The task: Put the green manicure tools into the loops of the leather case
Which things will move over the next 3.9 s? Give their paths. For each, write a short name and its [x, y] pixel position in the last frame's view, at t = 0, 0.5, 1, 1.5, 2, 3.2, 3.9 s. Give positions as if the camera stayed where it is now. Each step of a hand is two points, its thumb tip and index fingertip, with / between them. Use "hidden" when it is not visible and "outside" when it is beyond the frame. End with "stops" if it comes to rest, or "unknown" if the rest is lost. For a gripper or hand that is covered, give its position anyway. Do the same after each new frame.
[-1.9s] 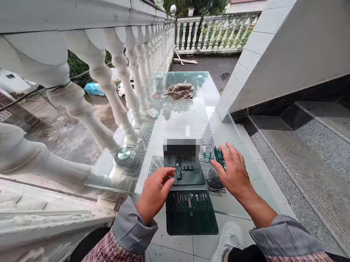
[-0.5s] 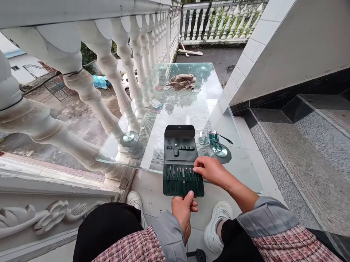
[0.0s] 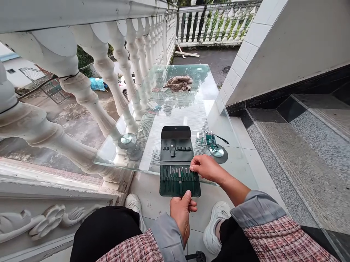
pair of slim green manicure tools: [194, 175] [193, 164] [226, 171] stops
pair of green steel-tipped manicure tools: [187, 175] [187, 175] [187, 175] [187, 175] [188, 176] [220, 169] [219, 169]
right hand: [192, 168]/[193, 170] [194, 153]/[198, 155] [222, 158]/[227, 161] [216, 156]/[214, 156] [187, 170]/[187, 173] [218, 156]/[219, 159] [226, 169]/[233, 172]

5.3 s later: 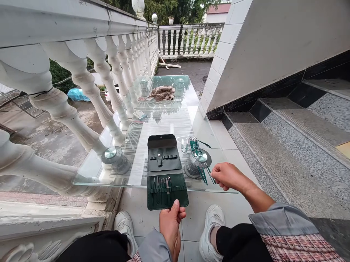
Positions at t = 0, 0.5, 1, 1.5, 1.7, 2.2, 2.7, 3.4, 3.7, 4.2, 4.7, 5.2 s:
green nail file and slim tool: [167, 186] [167, 186] [167, 186] [167, 186] [167, 186] [166, 192] [166, 189] [181, 163] [195, 176] [191, 174] stops
left hand: [180, 199]/[177, 206] [180, 198]/[179, 205] [179, 199]/[178, 206] [180, 199]/[179, 205] [179, 200]/[179, 203] [177, 203]/[177, 204] [177, 203]/[177, 207] [178, 202]/[176, 207] [178, 201]/[177, 206] [179, 201]/[178, 207] [164, 198]/[167, 209] [164, 200]/[167, 210]
right hand: [212, 177]/[215, 179] [208, 185]/[218, 181] [220, 182]/[225, 180] [185, 175]/[182, 174] [171, 179]/[170, 180] [166, 181]/[169, 183] [167, 176]/[169, 179] [185, 152]/[190, 156] [195, 163]/[200, 166] [191, 159]/[187, 158] [163, 178]/[162, 183] [160, 181]/[162, 184]

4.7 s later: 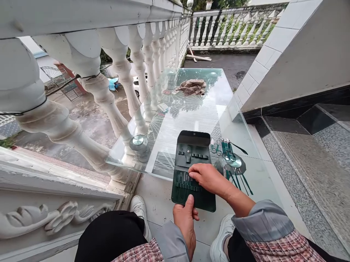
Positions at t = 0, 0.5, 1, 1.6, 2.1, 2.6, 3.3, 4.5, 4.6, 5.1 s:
slim green manicure tool: [191, 182] [189, 183] [192, 176] [226, 174] [226, 175] hidden hidden hidden hidden hidden
slim green manicure tool: hidden hidden hidden [192, 181] [192, 182] [222, 169] [220, 173] hidden hidden hidden
left hand: [192, 193]/[192, 205] [192, 195]/[192, 205] [192, 195]/[191, 206] [193, 193]/[192, 206] [196, 194]/[194, 204] [194, 193]/[193, 206] [195, 193]/[193, 205] [187, 192]/[186, 195] [187, 192]/[186, 195] [188, 193]/[188, 196]
right hand: [191, 173]/[189, 178] [187, 176]/[189, 178] [194, 164]/[197, 168] [227, 161]/[229, 163] [192, 174]/[193, 179] [223, 156]/[228, 162] [219, 164]/[221, 163] [185, 170]/[184, 174] [184, 171]/[184, 174] [183, 172]/[182, 172]

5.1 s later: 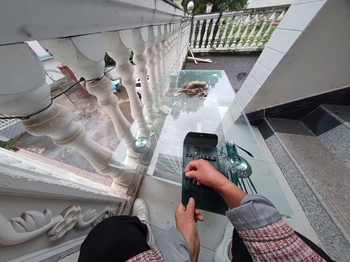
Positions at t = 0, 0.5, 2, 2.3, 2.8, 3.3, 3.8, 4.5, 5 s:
thin green manicure pick: [189, 182] [192, 176] [226, 177] [226, 175] hidden hidden hidden hidden hidden
thin green manicure pick: [191, 182] [191, 182] [191, 182] [191, 182] [192, 183] [209, 167] [232, 174] [228, 175] [231, 174]
right hand: [188, 176]/[187, 176] [191, 165]/[192, 166] [224, 168]/[224, 167] [224, 163]/[224, 163] [192, 178]/[191, 174] [210, 156]/[214, 152] [232, 166]/[234, 163] [229, 168]/[229, 165] [230, 168]/[230, 164]

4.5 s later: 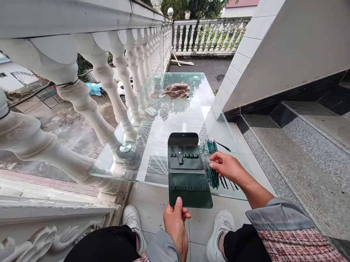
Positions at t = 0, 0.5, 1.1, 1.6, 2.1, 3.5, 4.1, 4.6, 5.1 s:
thin green manicure pick: [209, 172] [212, 171] [210, 170] [211, 164] [207, 178] hidden hidden hidden hidden
left hand: [181, 196]/[179, 203] [180, 196]/[177, 202] [180, 196]/[176, 201] [180, 196]/[177, 201] [179, 195]/[178, 202] [219, 232]/[213, 225] [183, 184]/[194, 180] [179, 155]/[182, 154] [176, 155]/[178, 154]
right hand: [210, 166]/[210, 162] [211, 165]/[211, 161] [208, 160]/[208, 158] [211, 155]/[212, 153] [205, 164]/[205, 163] [216, 162]/[221, 171] [241, 144]/[237, 152] [227, 145]/[227, 153] [208, 166]/[216, 175]

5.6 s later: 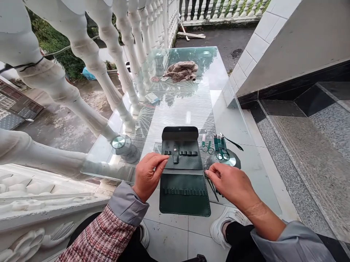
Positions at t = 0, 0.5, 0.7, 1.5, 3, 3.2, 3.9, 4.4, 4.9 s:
green steel-tipped manicure tool: hidden hidden hidden hidden hidden hidden [229, 170] [224, 172] [182, 179]
left hand: [166, 160]/[169, 159] [168, 163]/[172, 161] [167, 162]/[171, 160] [172, 159]/[176, 158] [174, 161]/[178, 159] [174, 161]/[178, 160] [175, 166]/[179, 164] [178, 173]/[180, 173] [175, 181]/[175, 181]
right hand: [209, 171]/[213, 178] [210, 167]/[214, 176] [235, 158]/[235, 163] [244, 172]/[243, 177] [246, 176]/[248, 182] [247, 175]/[247, 180] [232, 167]/[234, 164] [221, 163]/[230, 161] [182, 170]/[189, 168]

